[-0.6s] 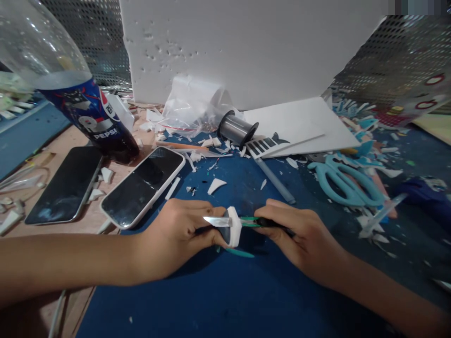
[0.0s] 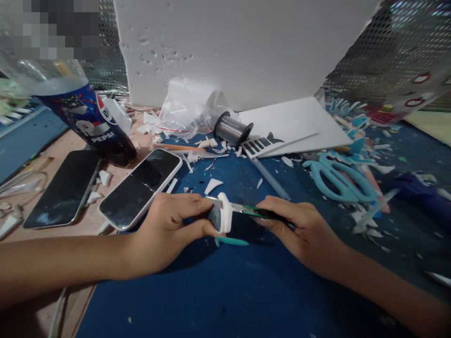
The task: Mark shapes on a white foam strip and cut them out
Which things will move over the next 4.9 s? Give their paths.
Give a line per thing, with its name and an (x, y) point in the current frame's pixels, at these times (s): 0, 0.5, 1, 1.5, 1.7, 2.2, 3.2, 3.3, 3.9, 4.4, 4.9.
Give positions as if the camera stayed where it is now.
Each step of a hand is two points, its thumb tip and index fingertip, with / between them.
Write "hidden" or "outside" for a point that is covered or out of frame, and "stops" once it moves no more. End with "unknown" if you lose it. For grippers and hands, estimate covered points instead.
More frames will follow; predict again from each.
small gray and white triangular foam piece: (221, 215) (226, 222) (220, 206) (219, 211) (221, 216) (221, 219) (227, 237) (228, 240) (230, 252) (229, 239) (228, 239)
green craft knife: (252, 211) (257, 205) (248, 217) (250, 215) (247, 218) (249, 219) (245, 225) (243, 227) (243, 232) (253, 224) (249, 224)
left hand: (225, 212)/(215, 233) (231, 225)/(230, 229) (227, 222)/(216, 214) (218, 219)/(209, 230) (219, 221)/(218, 235) (221, 220)/(221, 230) (231, 231)/(225, 231) (229, 230)/(228, 230) (230, 236)/(226, 237) (228, 225)/(227, 235) (228, 230)/(230, 228)
right hand: (253, 213)/(257, 227) (255, 209)/(258, 223) (253, 215)/(258, 230) (254, 213)/(260, 228) (254, 215)/(261, 231) (253, 217)/(261, 233) (252, 219)/(257, 233) (251, 219)/(258, 235) (250, 224)/(255, 239) (259, 220)/(262, 230) (258, 221)/(262, 234)

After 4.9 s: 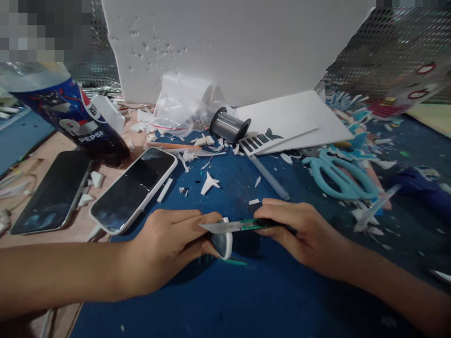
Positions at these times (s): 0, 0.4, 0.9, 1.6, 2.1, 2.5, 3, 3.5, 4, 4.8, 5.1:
small gray and white triangular foam piece: (223, 242) (225, 246) (226, 255) (238, 267) (240, 278) (237, 260) (235, 258) (236, 254) (236, 248) (236, 253) (237, 254)
green craft knife: (247, 224) (242, 228) (243, 232) (242, 221) (240, 236) (245, 215) (236, 226) (238, 227) (253, 215) (237, 224) (240, 223)
left hand: (223, 234)/(225, 230) (226, 239)/(224, 239) (226, 248)/(224, 248) (243, 268)/(236, 253) (249, 287)/(246, 265) (246, 273)/(231, 253) (250, 276)/(230, 252) (250, 275)/(231, 251) (246, 263)/(231, 243) (252, 274)/(228, 246) (252, 273)/(227, 252)
right hand: (256, 222)/(260, 234) (251, 222)/(256, 236) (251, 228)/(255, 242) (234, 234)/(254, 248) (228, 251)/(260, 264) (239, 224)/(248, 239) (234, 235)/(250, 253) (244, 235)/(262, 253) (243, 225)/(260, 246) (243, 231)/(258, 251) (246, 230)/(260, 255)

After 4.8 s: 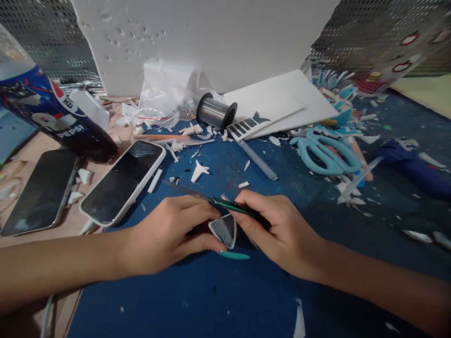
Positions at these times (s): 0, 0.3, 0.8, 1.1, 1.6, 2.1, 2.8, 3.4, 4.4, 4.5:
small gray and white triangular foam piece: (224, 230) (225, 231) (226, 232) (227, 208) (219, 209) (220, 208) (211, 200) (203, 198) stops
green craft knife: (225, 205) (228, 203) (236, 199) (239, 182) (230, 196) (233, 195) (243, 171) (240, 190) (227, 194) (227, 194)
left hand: (237, 244)/(219, 226) (237, 243)/(217, 231) (234, 246)/(218, 231) (224, 214)/(221, 195) (228, 219)/(221, 201) (224, 213)/(220, 204) (220, 217)/(218, 184) (226, 221)/(209, 191) (224, 217)/(213, 191) (224, 216)/(213, 190)
right hand: (231, 210)/(246, 227) (234, 209)/(247, 230) (229, 202)/(243, 226) (232, 193)/(239, 215) (224, 202)/(236, 223) (224, 198)/(235, 225) (239, 186)/(240, 209) (257, 189)/(253, 202) (244, 194)/(242, 198) (245, 193)/(241, 197)

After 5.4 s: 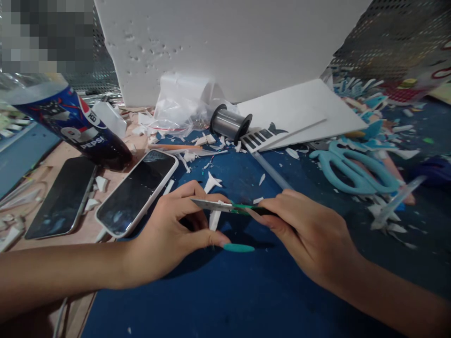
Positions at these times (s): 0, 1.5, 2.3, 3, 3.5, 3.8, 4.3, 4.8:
small gray and white triangular foam piece: (215, 218) (239, 251) (232, 223) (220, 218) (223, 222) (228, 224) (227, 232) (221, 228)
green craft knife: (238, 208) (245, 213) (269, 176) (255, 187) (250, 200) (255, 194) (259, 194) (253, 195)
left hand: (238, 239)/(232, 215) (270, 285)/(244, 268) (237, 242)/(242, 211) (235, 236)/(225, 209) (244, 249)/(231, 207) (228, 238)/(247, 198) (238, 249)/(233, 209) (239, 245)/(231, 211)
right hand: (258, 214)/(254, 217) (231, 221)/(250, 248) (244, 204)/(267, 233) (240, 222)/(242, 228) (235, 243)/(233, 241) (241, 239)/(239, 237) (242, 236)/(235, 232) (239, 238)/(228, 216)

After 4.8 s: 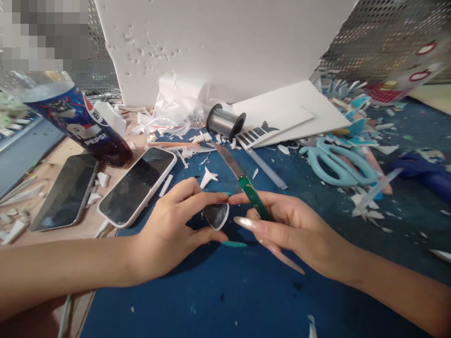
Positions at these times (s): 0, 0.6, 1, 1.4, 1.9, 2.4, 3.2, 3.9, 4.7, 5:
small gray and white triangular foam piece: (217, 216) (213, 201) (210, 199) (209, 198) (211, 201) (213, 202) (219, 215) (215, 209) (215, 211) (216, 212)
green craft knife: (246, 185) (244, 201) (233, 212) (234, 211) (233, 210) (233, 209) (232, 210) (235, 205) stops
left hand: (233, 230)/(226, 200) (225, 216)/(214, 195) (228, 220)/(209, 202) (233, 217)/(205, 205) (235, 218)/(207, 206) (233, 219)/(205, 209) (230, 233)/(209, 217) (245, 225)/(215, 211) (245, 229)/(215, 212) (246, 229)/(217, 216)
right hand: (232, 221)/(223, 206) (257, 205)/(244, 205) (250, 209)/(230, 199) (254, 206)/(230, 195) (253, 207)/(234, 198) (254, 205)/(237, 199) (254, 207)/(237, 201) (256, 203)/(240, 203) (254, 205)/(239, 205) (253, 203)/(238, 205)

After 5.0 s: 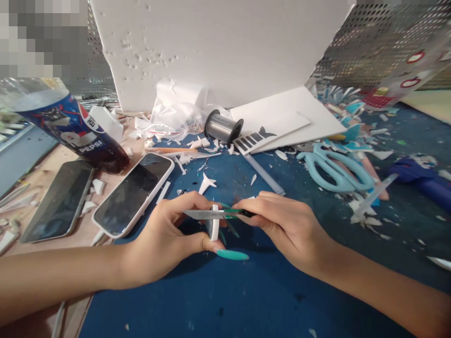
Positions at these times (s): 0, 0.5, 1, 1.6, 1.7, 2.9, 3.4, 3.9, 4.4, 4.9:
small gray and white triangular foam piece: (214, 223) (212, 224) (213, 224) (215, 212) (214, 210) (220, 218) (220, 218) (220, 218) (220, 222) (216, 216)
green craft knife: (230, 214) (229, 212) (230, 211) (258, 179) (260, 179) hidden (289, 177) (289, 177) (289, 177) hidden
gray marker pen: (265, 175) (265, 175) (265, 175) (265, 175) (265, 175) (264, 179) hidden (348, 221) (324, 207) (275, 199)
gray marker cap: hidden hidden hidden hidden hidden hidden (234, 311) (214, 238) (204, 224) (198, 264)
left hand: (244, 242)/(214, 226) (237, 247)/(216, 226) (235, 242)/(219, 229) (202, 215)/(229, 196) (201, 213)/(227, 191) (197, 222)/(213, 188) (245, 326)/(225, 286) (209, 246)/(209, 246) (207, 229)/(214, 235) (191, 262)/(199, 265)
right hand: (250, 212)/(236, 214) (251, 212)/(235, 213) (252, 213)/(235, 211) (270, 180)/(261, 203) (273, 179)/(267, 205) (266, 203)/(248, 190) unknown

